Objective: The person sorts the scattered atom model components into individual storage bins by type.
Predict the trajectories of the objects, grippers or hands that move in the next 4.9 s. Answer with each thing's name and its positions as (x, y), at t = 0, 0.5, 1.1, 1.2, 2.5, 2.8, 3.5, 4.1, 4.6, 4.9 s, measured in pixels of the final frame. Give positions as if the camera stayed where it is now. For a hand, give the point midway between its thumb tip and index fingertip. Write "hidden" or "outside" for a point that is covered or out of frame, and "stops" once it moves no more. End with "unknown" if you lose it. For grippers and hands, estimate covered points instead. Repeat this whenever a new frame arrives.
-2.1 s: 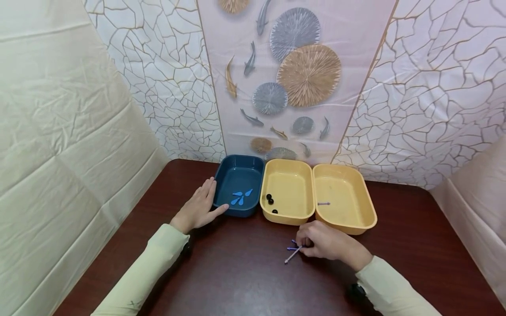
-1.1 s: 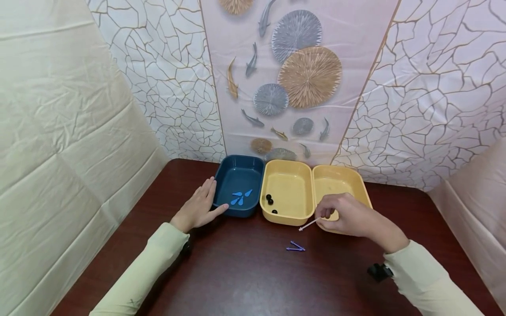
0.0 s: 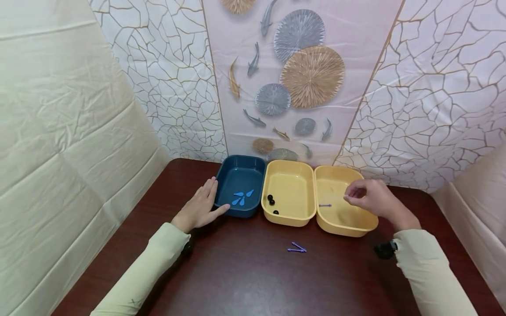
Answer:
white bond stick: (338, 202) (332, 211) stops
purple bond stick: (299, 247) (299, 247) (299, 247) (299, 247) (299, 247) (299, 246) (303, 244) (303, 245) (304, 243) (310, 235)
right hand: (350, 198) (342, 208) (340, 204) (339, 205) (308, 250) (308, 250) (312, 248) (314, 248) (315, 244) (321, 236)

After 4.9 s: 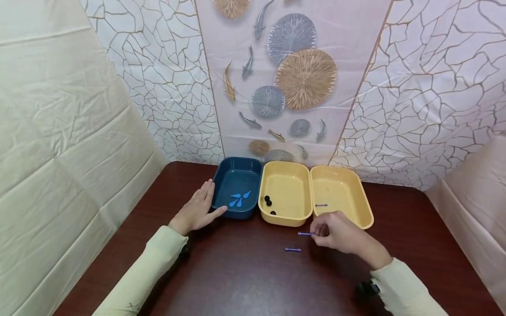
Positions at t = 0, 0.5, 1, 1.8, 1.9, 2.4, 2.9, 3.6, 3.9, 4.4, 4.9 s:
purple bond stick: (306, 233) (324, 211) (327, 201) stops
purple bond stick: (293, 249) (293, 249) (293, 249) (293, 249) (293, 249) (293, 249) (293, 249) (293, 249) (293, 250) (293, 247) (298, 229)
right hand: (318, 236) (335, 214) (339, 205) (337, 203) (335, 202) (327, 210) (311, 231) (302, 248) (300, 250) (302, 248) (308, 230)

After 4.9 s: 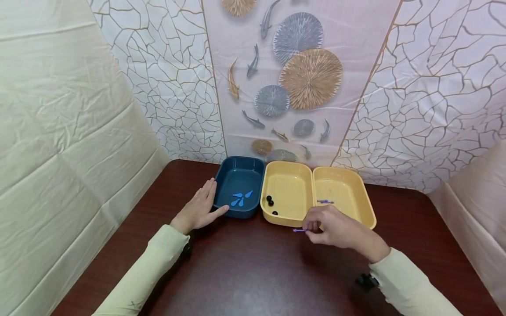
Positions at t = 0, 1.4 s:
purple bond stick: (301, 230) (331, 202)
right hand: (311, 231) (341, 207)

